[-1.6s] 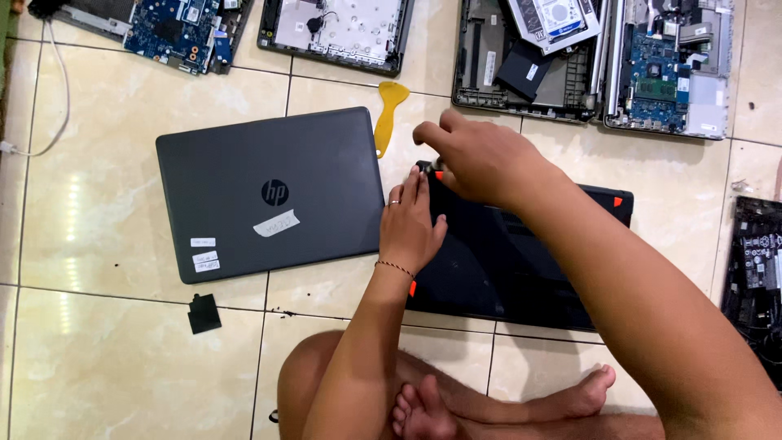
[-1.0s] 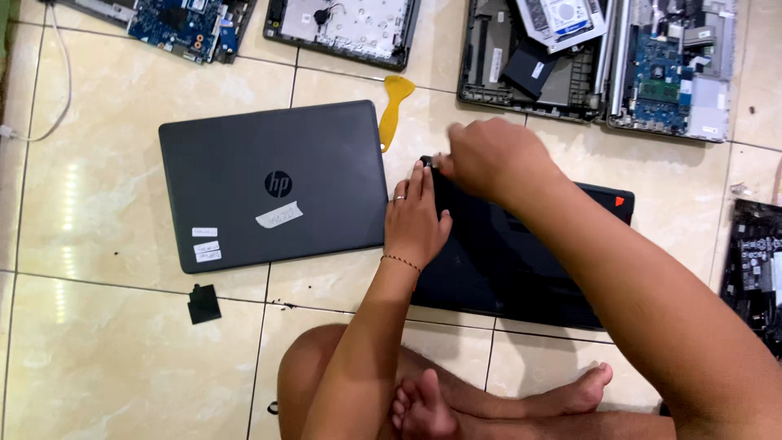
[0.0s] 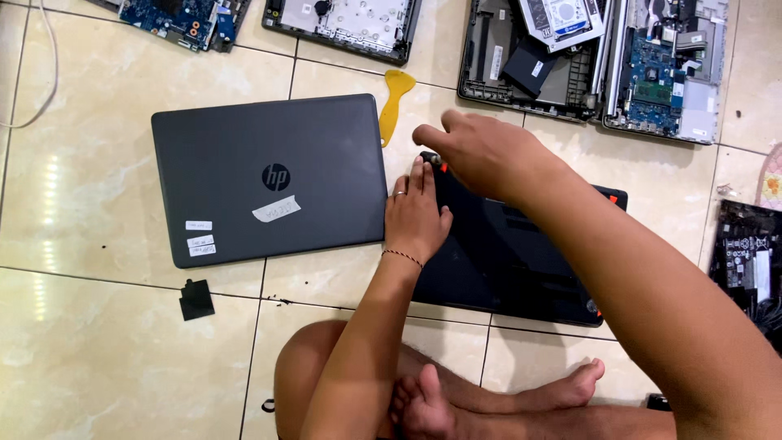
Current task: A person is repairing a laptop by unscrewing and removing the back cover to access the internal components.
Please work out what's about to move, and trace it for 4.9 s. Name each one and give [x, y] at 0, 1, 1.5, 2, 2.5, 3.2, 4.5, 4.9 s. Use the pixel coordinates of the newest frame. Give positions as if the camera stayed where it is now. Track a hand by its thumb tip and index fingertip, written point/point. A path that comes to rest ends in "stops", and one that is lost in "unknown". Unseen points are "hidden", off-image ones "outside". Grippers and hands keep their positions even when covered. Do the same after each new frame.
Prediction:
black and white screwdriver: [437, 160] [439, 157] [440, 155] hidden hidden hidden [444, 155] [487, 144]
left hand: [446, 211]/[427, 166] [445, 210]/[427, 165] [440, 198]/[427, 165] [439, 163]/[444, 156] [438, 147]/[439, 139] [431, 146]/[430, 142] [428, 167]/[432, 159] [439, 153]/[428, 156]
right hand: [449, 155]/[431, 141] [450, 162]/[435, 160] [452, 148]/[467, 146] [450, 136]/[462, 131] [437, 148]/[444, 133] [430, 152]/[442, 137] [460, 148]/[450, 136] [493, 147]/[499, 142]

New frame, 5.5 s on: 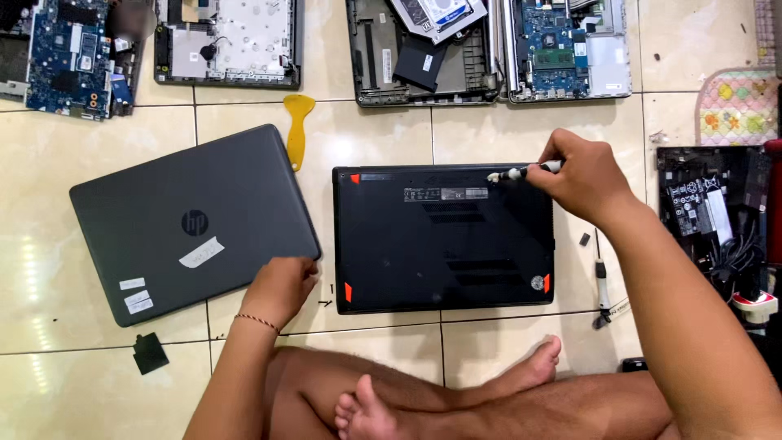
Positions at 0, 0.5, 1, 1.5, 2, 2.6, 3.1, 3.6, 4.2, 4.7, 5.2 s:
black and white screwdriver: [523, 172] [519, 170] [490, 176] [492, 172] [493, 165] [496, 167] [497, 170] [502, 167] [525, 168] [601, 166] [589, 164]
left hand: [310, 281]/[315, 277] [316, 289]/[313, 284] [473, 183]/[479, 157] [489, 185]/[489, 172] [502, 174]/[496, 160] [491, 176]/[503, 156] [515, 182]/[514, 108] [499, 172]/[505, 148] [478, 188]/[479, 174] [386, 228]/[374, 236] [290, 318]/[281, 332]
right hand: [535, 170]/[546, 165] [527, 169]/[535, 163] [500, 170]/[521, 170] [498, 177]/[500, 165] [505, 162]/[506, 152] [504, 167]/[513, 145] [512, 165]/[507, 152] [504, 177]/[513, 153] [540, 168]/[548, 161] [611, 168]/[622, 165] [595, 165]/[608, 163]

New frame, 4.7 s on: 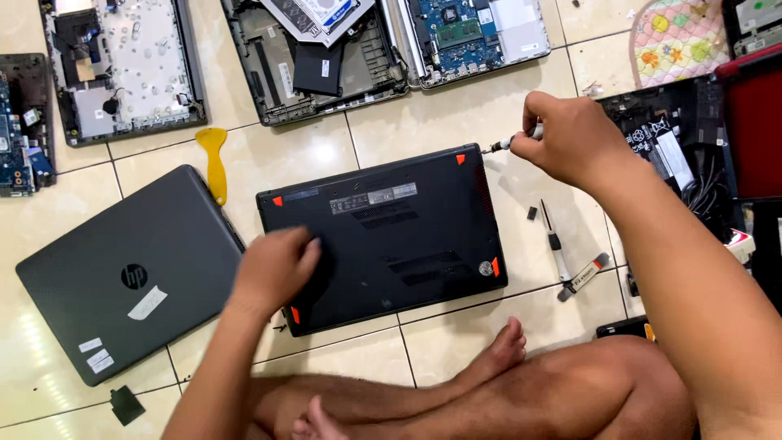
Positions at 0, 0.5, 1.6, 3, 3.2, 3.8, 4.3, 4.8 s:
black and white screwdriver: [516, 141] [505, 140] [480, 147] [474, 133] [480, 139] [484, 141] [485, 140] [471, 149]
left hand: [316, 246]/[308, 256] [251, 348]/[246, 363] [457, 160]/[455, 128] [478, 131]/[475, 132] [482, 145]/[481, 153] [495, 147]/[494, 120] [487, 147]/[503, 136] [471, 148]/[469, 139]
right hand: [525, 141]/[536, 135] [510, 140]/[525, 135] [498, 136]/[511, 143] [488, 126]/[482, 104] [501, 141]/[480, 116] [498, 121]/[504, 112] [496, 147]/[490, 112] [484, 150]/[479, 136]

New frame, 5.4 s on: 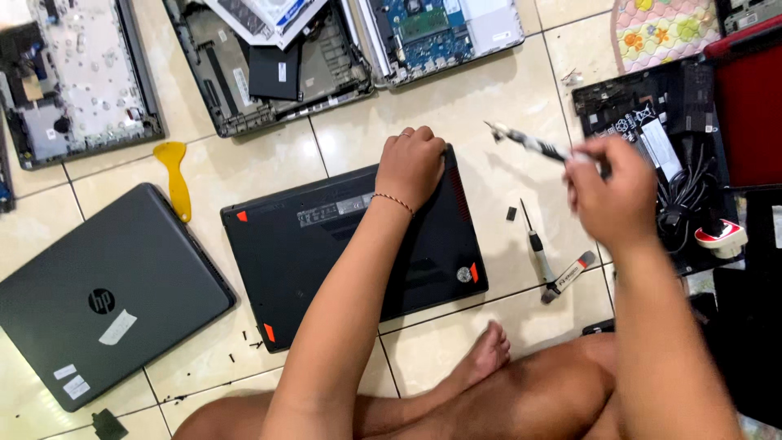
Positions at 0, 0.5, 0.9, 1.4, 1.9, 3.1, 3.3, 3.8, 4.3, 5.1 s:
black laptop: [357, 248] [357, 248] [357, 248] [357, 248] [357, 248] [357, 248] [357, 248] [363, 248] [366, 263] [365, 295]
black laptop back cover with orange feet: [357, 248] [357, 248] [357, 248] [357, 248] [357, 248] [357, 248] [357, 248] [363, 248] [366, 263] [369, 292]
black and white screwdriver: [544, 148] [531, 189] [495, 153] [481, 146] [478, 148] [518, 171] [489, 179] [495, 202] stops
left hand: [435, 160]/[438, 154] [438, 152]/[433, 152] [431, 171]/[428, 152] [432, 172]/[432, 154] [437, 175]/[433, 153] [287, 290]/[275, 286] [238, 338]/[235, 336] [260, 327]/[258, 305] [278, 330]/[265, 308] [275, 298]/[248, 266]
right hand: [575, 160]/[571, 154] [539, 199]/[544, 190] [499, 151]/[512, 146] [490, 142]/[500, 138] [487, 145]/[497, 139] [519, 211]/[535, 177] [499, 201]/[503, 182] [464, 263]/[492, 232] [463, 279]/[493, 259] [267, 265]/[279, 229]

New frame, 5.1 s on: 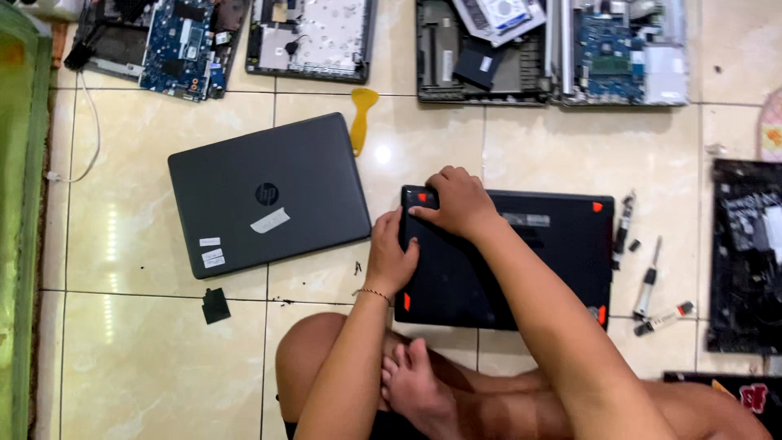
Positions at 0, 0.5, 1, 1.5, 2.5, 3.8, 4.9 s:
black laptop: [506, 260] [495, 253] [495, 253] [495, 253] [504, 252] [518, 219] [518, 219]
black laptop back cover with orange feet: [506, 260] [500, 254] [501, 255] [499, 259] [507, 266] [312, 427] [313, 434]
left hand: [413, 241]/[399, 206] [406, 234]/[400, 195] [404, 231]/[399, 190] [404, 233]/[392, 188] [407, 220]/[404, 210] outside [357, 314]/[347, 284]
right hand: [415, 211]/[430, 187] [410, 208]/[434, 188] [402, 201]/[433, 189] [400, 208]/[428, 199] [608, 241]/[620, 256] [605, 250]/[620, 245] [466, 340]/[478, 312]

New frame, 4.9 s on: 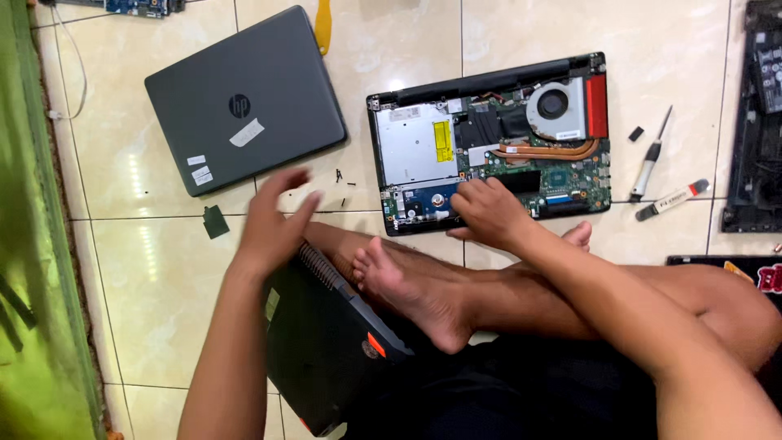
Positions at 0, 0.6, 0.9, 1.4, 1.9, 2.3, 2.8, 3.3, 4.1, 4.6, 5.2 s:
black and white screwdriver: hidden [479, 156] [511, 159] [497, 162] [473, 172] hidden hidden hidden hidden hidden hidden
left hand: [317, 199]/[306, 173] [407, 193]/[424, 173] [419, 192]/[445, 172] [421, 195]/[446, 177] [422, 196]/[448, 175] [423, 198]/[447, 176] [422, 198]/[447, 175] [423, 194]/[450, 174] stops
right hand: [451, 235]/[461, 206] [471, 181]/[495, 162] [506, 167]/[508, 153] [498, 164]/[505, 156] [476, 174]/[481, 168] [463, 183]/[463, 182] [462, 173]/[470, 157] [460, 179]/[460, 174] [460, 180]/[459, 162] [468, 178]/[453, 158] [468, 180]/[455, 158]

